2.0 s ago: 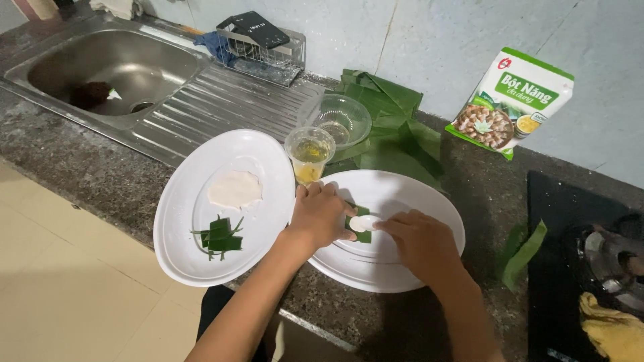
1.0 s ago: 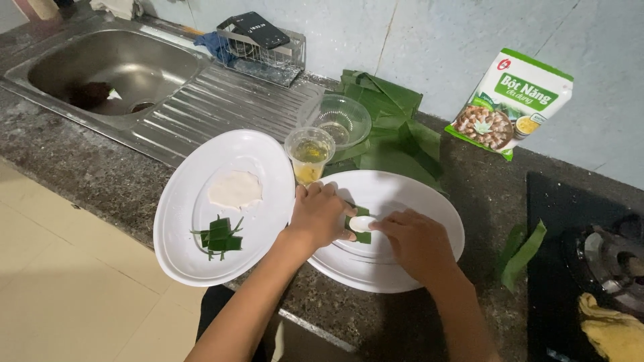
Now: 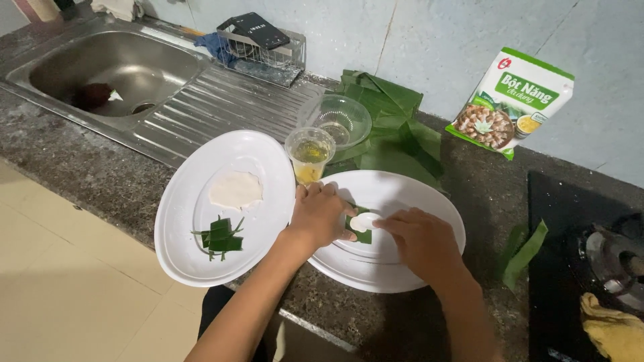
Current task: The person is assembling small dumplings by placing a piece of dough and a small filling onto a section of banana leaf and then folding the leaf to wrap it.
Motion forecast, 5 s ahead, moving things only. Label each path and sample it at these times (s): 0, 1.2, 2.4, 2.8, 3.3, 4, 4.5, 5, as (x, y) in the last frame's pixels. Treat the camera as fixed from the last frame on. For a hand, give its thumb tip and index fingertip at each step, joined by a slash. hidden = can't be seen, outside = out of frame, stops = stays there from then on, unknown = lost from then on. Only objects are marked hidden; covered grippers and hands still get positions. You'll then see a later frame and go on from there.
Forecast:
white plastic spoon: (373, 220) (376, 214) (340, 159) (346, 208) (346, 214) (370, 191) (396, 206) (393, 214)
clear plastic cup of yellow filling: (310, 155) (310, 155) (316, 157) (329, 201) (337, 208) (340, 185) (314, 148) (314, 154)
left hand: (349, 235)/(351, 216) (347, 236)/(352, 215) (327, 191)/(302, 126) (343, 228)/(325, 163) (350, 233)/(335, 167) (345, 219)/(333, 158) (328, 168)/(297, 125) (343, 232)/(358, 224)
right hand: (391, 230)/(380, 226) (397, 230)/(385, 219) (349, 166)/(343, 153) (375, 213)/(358, 206) (377, 220)/(356, 216) (397, 189)/(395, 185) (423, 200)/(419, 199) (415, 210)/(411, 205)

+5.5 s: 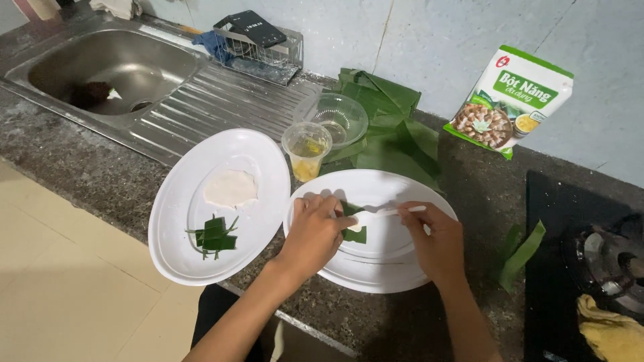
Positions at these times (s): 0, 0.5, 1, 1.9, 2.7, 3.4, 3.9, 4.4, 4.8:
white plastic spoon: (383, 214) (384, 211) (385, 211) (385, 210) (380, 212) (384, 211) (387, 208) (420, 212) (408, 222)
left hand: (338, 233)/(354, 225) (340, 233)/(353, 221) (348, 234)/(347, 212) (346, 235)/(346, 217) (346, 234)/(345, 218) (344, 233)/(345, 217) (344, 233)/(345, 217) (344, 208)/(347, 198) (344, 205)/(349, 193)
right hand: (403, 211)/(399, 208) (404, 209)/(402, 206) (406, 208)/(405, 203) (409, 203)/(406, 201) (402, 208)/(400, 205) (406, 206)/(403, 203) (410, 204)/(407, 202) (445, 198)/(438, 197) (420, 204)/(436, 191)

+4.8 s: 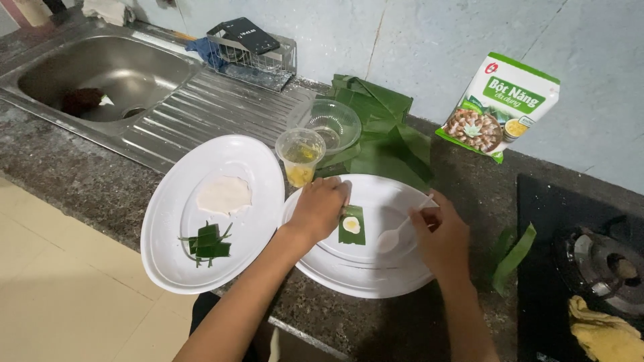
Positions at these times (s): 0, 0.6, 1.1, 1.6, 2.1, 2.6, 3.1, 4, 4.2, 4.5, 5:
white plastic spoon: (402, 226) hidden hidden hidden hidden hidden hidden hidden hidden hidden (393, 209)
banana leaf square with dough: (352, 225) (345, 193) (341, 220) (343, 226) (343, 233) (344, 234) (344, 238) (345, 241) (344, 242) (342, 238) (339, 217)
left hand: (339, 210)/(344, 198) (330, 211)/(335, 205) (333, 224)/(344, 218) (328, 217)/(341, 205) (337, 216)/(340, 213) (340, 223)/(343, 215) (341, 225)/(344, 217) (340, 223)/(339, 224) (338, 227)/(338, 226) (336, 223)/(336, 222) (326, 210)/(332, 208)
right hand: (414, 209)/(429, 195) (360, 204)/(365, 195) (356, 208)/(354, 203) (356, 213)/(345, 209) (360, 221)/(339, 217) (358, 208)/(349, 216) (348, 220)/(346, 219) (352, 222)/(348, 228) (347, 224)/(346, 226) (350, 220)/(346, 221) (345, 227)/(344, 220)

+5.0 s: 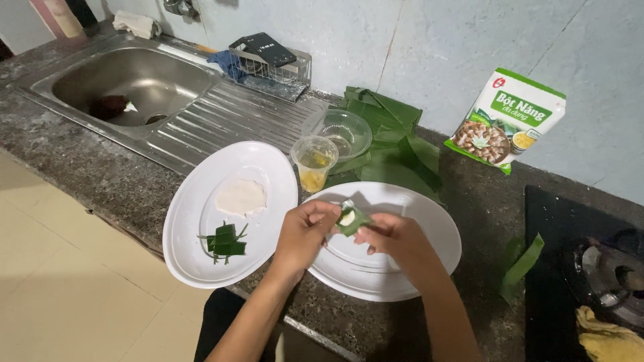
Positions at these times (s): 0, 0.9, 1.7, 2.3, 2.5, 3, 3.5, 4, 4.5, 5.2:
banana leaf square with dough: (350, 219) (350, 223) (348, 222) (350, 230) (351, 232) (352, 234) (351, 232) (357, 237) (350, 233) (352, 218)
left hand: (338, 212)/(343, 211) (342, 220)/(352, 222) (345, 219)/(351, 222) (353, 223)/(350, 225) (353, 224)/(351, 226) (349, 225)/(346, 225) (346, 222)/(347, 222) (349, 232)/(342, 215) (345, 230)/(332, 213) (347, 220)/(348, 214)
right hand: (356, 229)/(355, 223) (368, 219)/(357, 212) (360, 219)/(356, 218) (360, 221)/(354, 224) (361, 223)/(355, 225) (360, 226)/(356, 224) (356, 223)/(352, 225) (356, 224)/(351, 226) (356, 227)/(352, 227) (361, 215)/(363, 229)

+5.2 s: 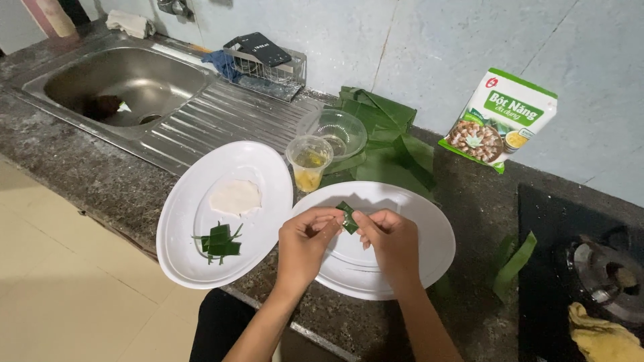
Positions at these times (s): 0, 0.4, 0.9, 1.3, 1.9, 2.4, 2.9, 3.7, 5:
banana leaf square with dough: (347, 217) (342, 218) (346, 232) (346, 233) (334, 206) (291, 198) (294, 210) (301, 231) (247, 200)
long banana leaf strip: (516, 262) (516, 262) (503, 266) (499, 261) (352, 222) (361, 214) (338, 226) (306, 253) (241, 199)
left hand: (343, 220)/(344, 213) (343, 217)/(339, 209) (346, 231)/(349, 224) (345, 232)/(350, 223) (352, 205)/(347, 193) (290, 183)/(297, 182) (289, 212)/(293, 202) (319, 219)/(321, 211) (241, 184)/(250, 181)
right hand: (357, 214)/(358, 228) (428, 210)/(427, 202) (500, 244)/(518, 233) (502, 232)/(501, 221) (360, 214)/(362, 183) (367, 233)/(359, 215) (353, 214)/(360, 196) (333, 219)/(325, 211) (566, 261)/(551, 267)

